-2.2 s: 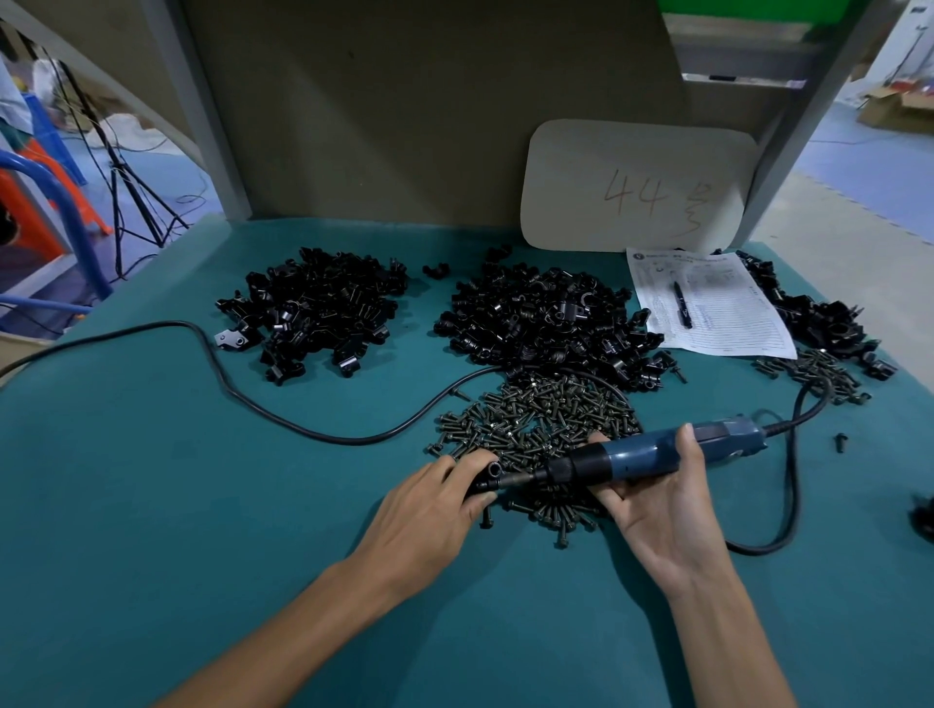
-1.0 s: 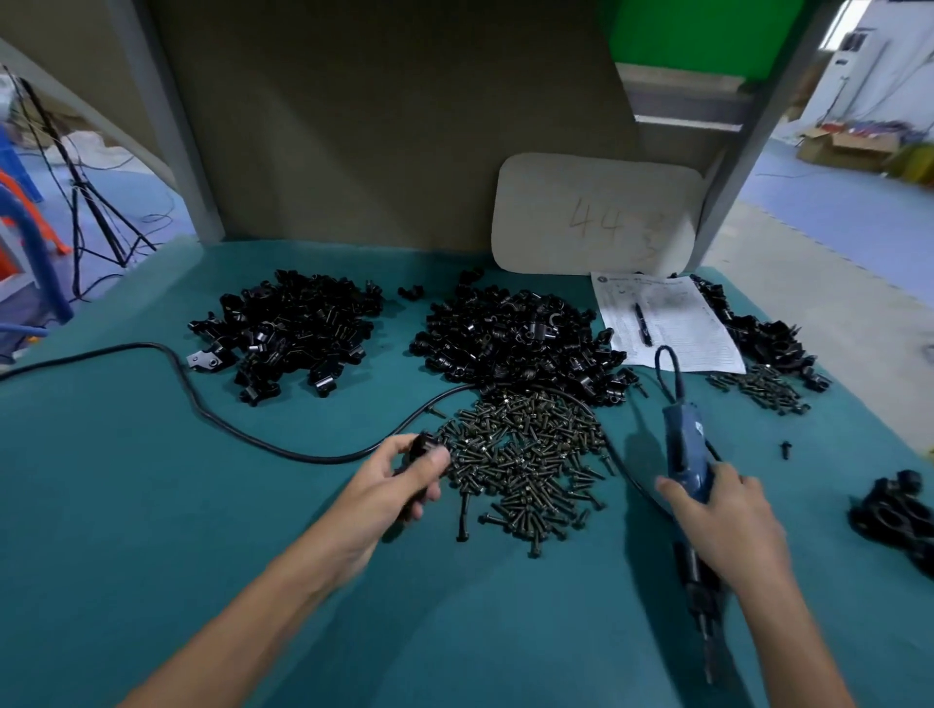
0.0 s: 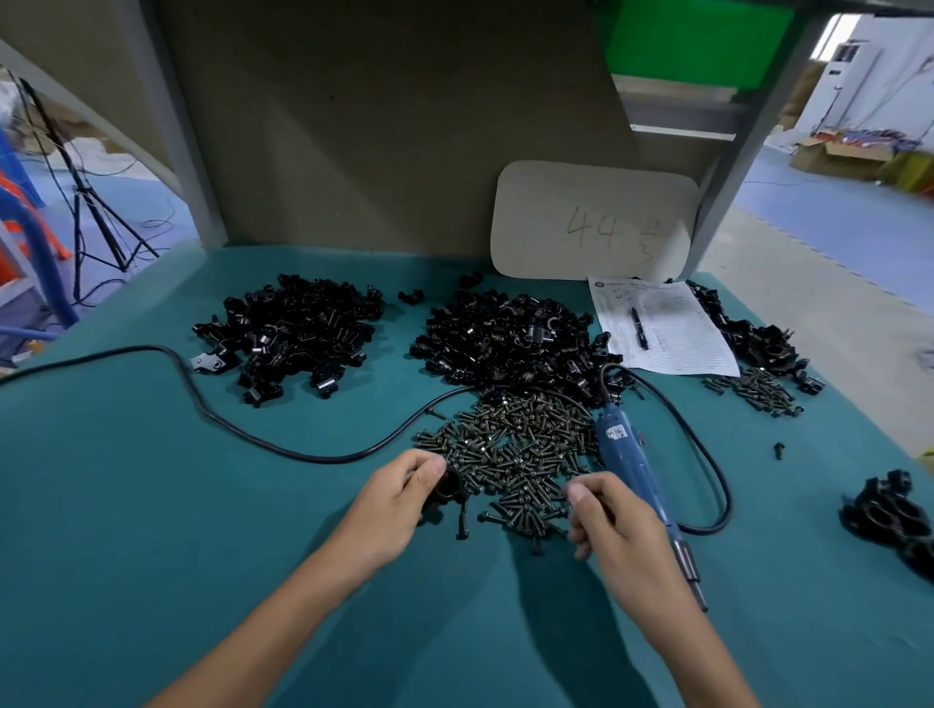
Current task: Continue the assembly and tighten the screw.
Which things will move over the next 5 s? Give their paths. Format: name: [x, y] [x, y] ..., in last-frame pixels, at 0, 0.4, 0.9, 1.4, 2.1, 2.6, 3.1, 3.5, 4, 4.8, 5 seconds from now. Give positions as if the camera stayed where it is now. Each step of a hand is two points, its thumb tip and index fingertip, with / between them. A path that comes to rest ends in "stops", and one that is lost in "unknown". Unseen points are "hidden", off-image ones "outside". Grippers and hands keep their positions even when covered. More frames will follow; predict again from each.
blue electric screwdriver: [644, 493] [644, 493] [644, 493] [644, 493] [644, 493] [644, 493] [644, 493] [644, 493] [644, 493] [668, 493] [672, 479]
black plastic clamp assembly: [441, 488] [430, 473] [428, 495] [433, 498] [436, 501] [434, 497] [438, 503] [450, 508] [458, 508] [442, 494] [450, 494]
dark metal screw: [568, 491] [511, 458] [474, 482] [473, 485] [472, 487] [476, 479] [465, 493] hidden hidden hidden hidden
left hand: [437, 455]/[449, 472] [419, 440]/[445, 459] [458, 500]/[447, 474] [465, 505]/[456, 478] [467, 506]/[458, 481] [465, 499]/[455, 474] [468, 507]/[458, 481] [471, 514]/[464, 486] [475, 515]/[464, 494] [468, 499]/[454, 483] [473, 500]/[459, 484]
right hand: [575, 490]/[561, 502] [521, 471]/[511, 455] [485, 486]/[478, 476] [482, 482]/[472, 472] [482, 484]/[473, 472] [486, 482]/[481, 471] [475, 494]/[461, 479] [478, 488]/[481, 510] [475, 471]/[488, 525] [642, 484]/[654, 483] [681, 443]/[663, 452]

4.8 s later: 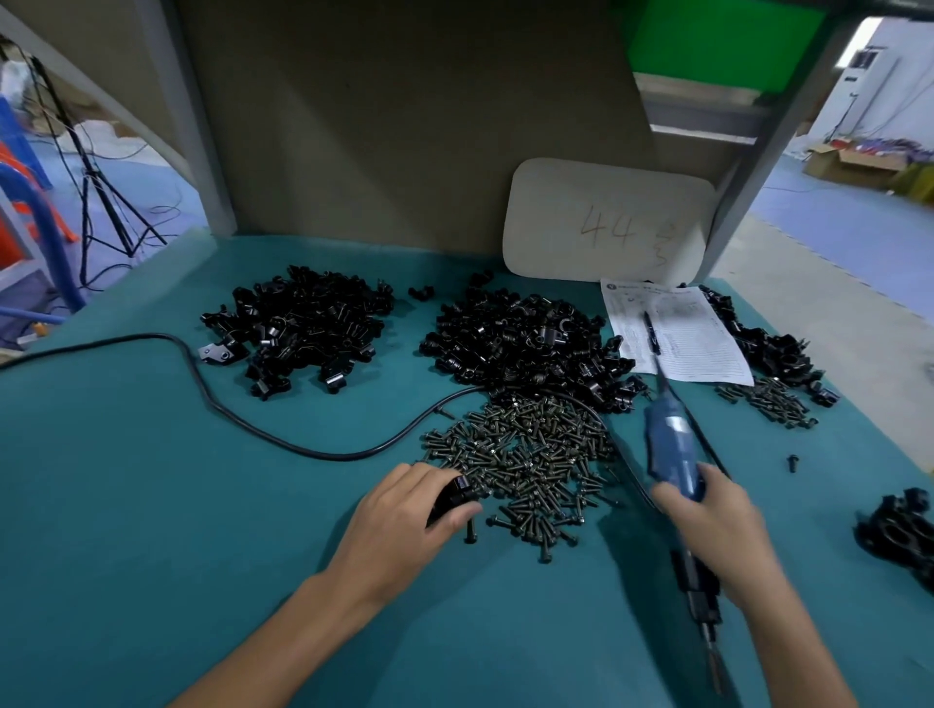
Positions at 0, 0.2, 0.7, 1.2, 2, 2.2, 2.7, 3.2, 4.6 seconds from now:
blue electric screwdriver: [683, 504] [687, 489] [637, 473] [629, 479] stops
black plastic clamp assembly: [452, 496] [460, 496] [459, 511] [461, 516] [462, 523] stops
left hand: [480, 503]/[464, 485] [485, 504]/[469, 486] [480, 516]/[458, 508] [481, 520]/[455, 516] [484, 533]/[456, 524] [488, 533]/[456, 521] [489, 536]/[458, 522] stops
right hand: [655, 493]/[666, 492] [697, 453]/[677, 461] [660, 451]/[630, 461] [659, 459]/[615, 462] [666, 458]/[616, 461] [665, 456]/[620, 463] [659, 457]/[614, 462] [656, 458]/[613, 463] [672, 459]/[618, 458]

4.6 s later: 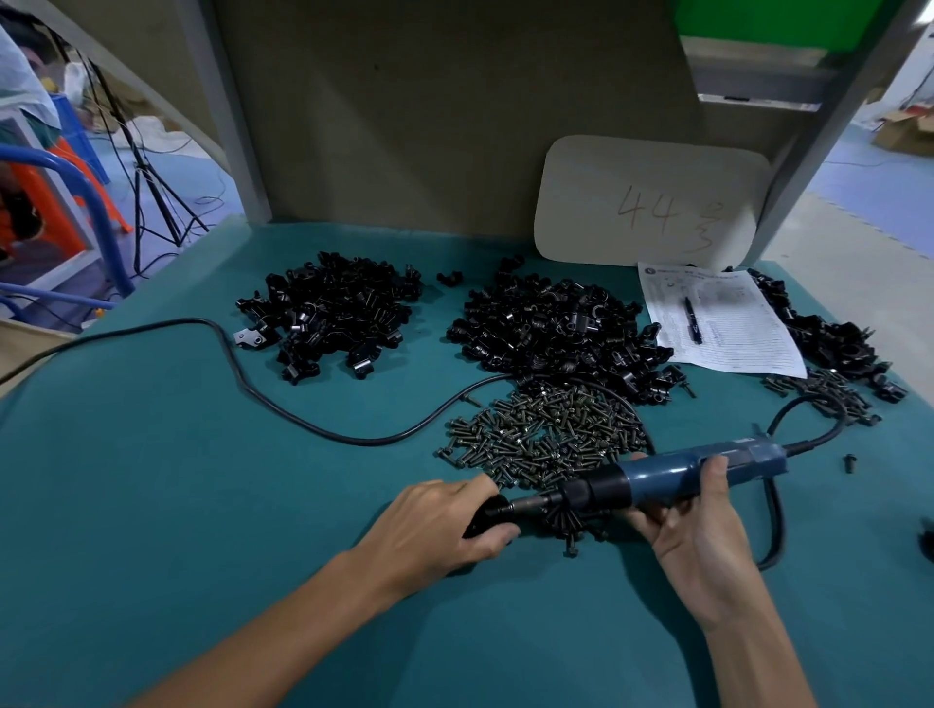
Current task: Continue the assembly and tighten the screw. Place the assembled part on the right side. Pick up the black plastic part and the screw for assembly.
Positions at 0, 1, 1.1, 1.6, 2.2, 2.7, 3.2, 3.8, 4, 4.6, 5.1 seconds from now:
blue electric screwdriver: [657, 477] [725, 529] stops
black plastic clamp assembly: [486, 515] [485, 517] [490, 514] [535, 507] outside hidden hidden hidden hidden hidden hidden
black plastic clamp half: hidden hidden hidden hidden hidden hidden [355, 361] [381, 347] [416, 358] [472, 448] [486, 466]
small black plastic clamp piece: hidden hidden hidden hidden hidden hidden hidden [611, 366] [568, 400] [528, 449] [514, 449]
left hand: [512, 528]/[486, 512] [511, 530]/[495, 508] [514, 526]/[503, 501] [553, 521]/[549, 486] [457, 463]/[466, 456] [457, 445]/[464, 437] [367, 371]/[354, 344] [362, 330]/[384, 336] [439, 371]/[435, 356] [492, 468]/[486, 443] [529, 469]/[534, 460]
right hand: [711, 455]/[651, 451] [694, 509]/[732, 526] [690, 487]/[746, 476] [548, 496]/[540, 482] outside [908, 535]/outside [574, 364]/[578, 352] [613, 346]/[590, 345] [566, 412]/[558, 385] [536, 463]/[524, 435] [523, 470]/[514, 436]

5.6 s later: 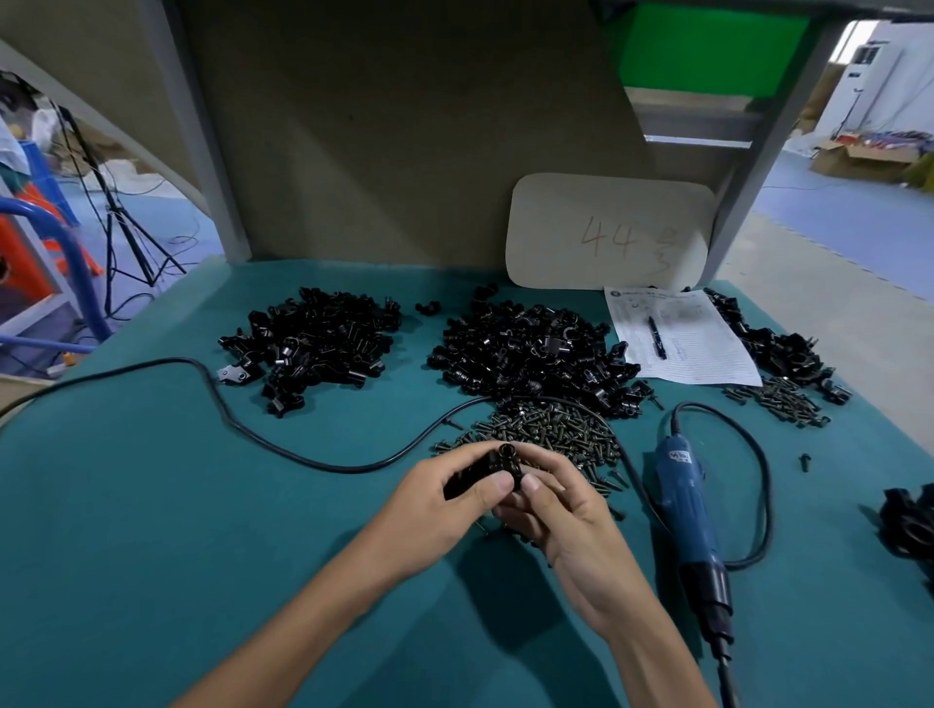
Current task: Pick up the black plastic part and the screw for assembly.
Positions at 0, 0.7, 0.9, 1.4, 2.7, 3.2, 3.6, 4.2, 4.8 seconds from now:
black plastic clamp half: [473, 476] [490, 475] [489, 475] [493, 474] [479, 469] [466, 469] [481, 463] stops
dark metal screw: hidden hidden hidden hidden hidden hidden [522, 441] [506, 457] [505, 463]
left hand: [506, 474]/[518, 446] [519, 473]/[525, 437] [517, 476]/[522, 440] [522, 475]/[529, 434] [500, 470]/[506, 451] [491, 466]/[488, 441] [500, 463]/[500, 440] [502, 471]/[504, 450] [498, 471]/[504, 461]
right hand: [524, 477]/[507, 447] [530, 478]/[517, 456] [529, 481]/[517, 461] [532, 479]/[518, 462] [523, 464]/[504, 445] [542, 419]/[543, 419] [528, 450]/[526, 438] [511, 451]/[510, 472] [509, 463]/[510, 466]

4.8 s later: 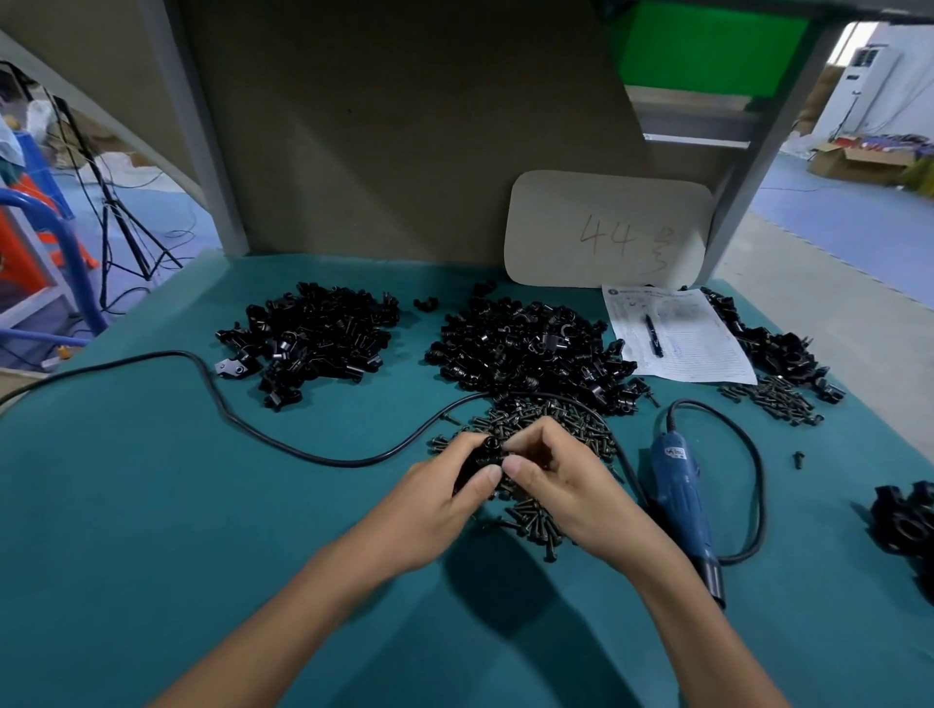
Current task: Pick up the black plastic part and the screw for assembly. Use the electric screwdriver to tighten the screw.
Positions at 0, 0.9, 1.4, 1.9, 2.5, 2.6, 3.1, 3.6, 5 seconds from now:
blue electric screwdriver: [687, 523] [702, 487] [647, 464] [635, 467] [629, 469] [630, 469] [628, 470] [627, 469] [694, 520]
black plastic clamp half: [479, 463] [469, 479] [478, 494] [480, 499] [481, 499] [481, 499] [481, 500] [481, 498] [440, 470]
small black plastic clamp piece: [492, 450] [479, 465] [489, 480] [491, 484] [493, 485] [494, 486] [494, 486] [495, 486] hidden
left hand: [495, 465]/[501, 455] [483, 485]/[481, 449] [494, 501]/[493, 463] [497, 502]/[495, 471] [498, 505]/[497, 473] [498, 505]/[499, 474] [497, 507]/[497, 474] [496, 507]/[497, 474] [465, 464]/[462, 444]
right hand: [506, 457]/[507, 460] [696, 448]/[684, 463] [675, 437]/[641, 444] [661, 440]/[629, 446] [664, 438]/[626, 443] [665, 437]/[623, 442] [661, 439]/[623, 444] [658, 440]/[622, 443] [573, 496]/[571, 488]

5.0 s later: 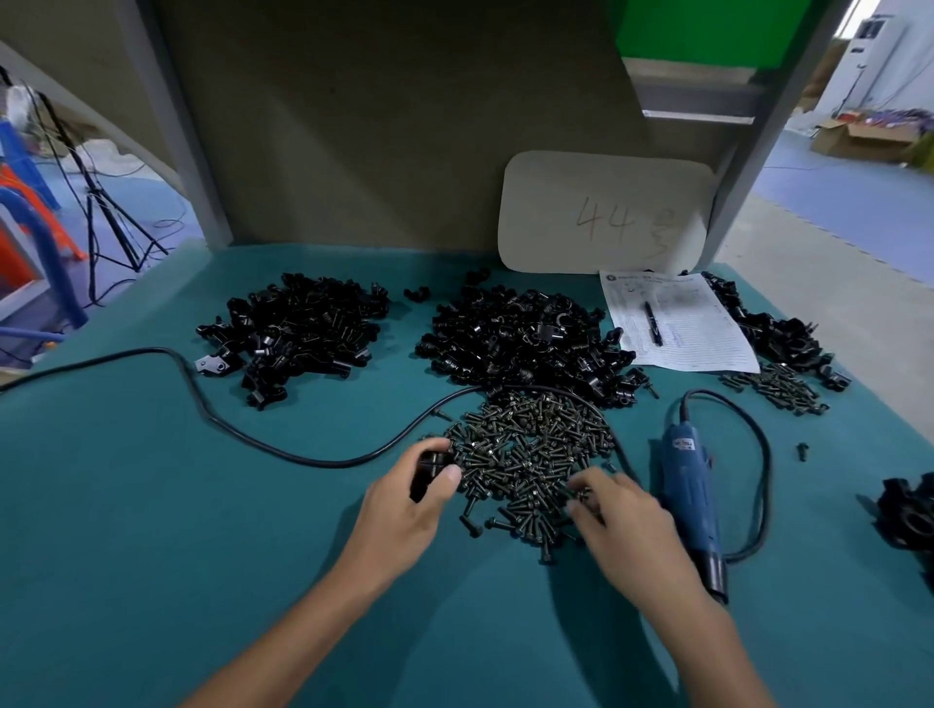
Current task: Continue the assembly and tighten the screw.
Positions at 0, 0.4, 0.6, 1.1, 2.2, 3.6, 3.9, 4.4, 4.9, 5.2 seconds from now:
blue electric screwdriver: [695, 518] [695, 518] [695, 518] [695, 518] [695, 518] [692, 493] [639, 462] [634, 469] [632, 468] [641, 468]
black plastic clamp half: [429, 472] [432, 486] [433, 487] [435, 489] [453, 494] [458, 495] [468, 505] [471, 511] [472, 515] [474, 520]
dark metal screw: hidden hidden [575, 497] [549, 468] [475, 478] hidden hidden hidden hidden hidden
left hand: [455, 466]/[452, 443] [461, 475]/[453, 455] [463, 480]/[453, 457] [462, 486]/[457, 469] [473, 497]/[467, 469] [484, 500]/[453, 501] [494, 513]/[461, 505] [497, 519]/[465, 509] [499, 526]/[465, 514] [501, 529]/[468, 519]
right hand: [568, 495]/[567, 487] [567, 495]/[571, 500] [579, 497]/[574, 500] [551, 470]/[550, 472] [484, 478]/[471, 468] [690, 459]/[672, 468] [666, 428]/[638, 434] [672, 439]/[633, 432] [675, 437]/[621, 434] [689, 434]/[640, 442]

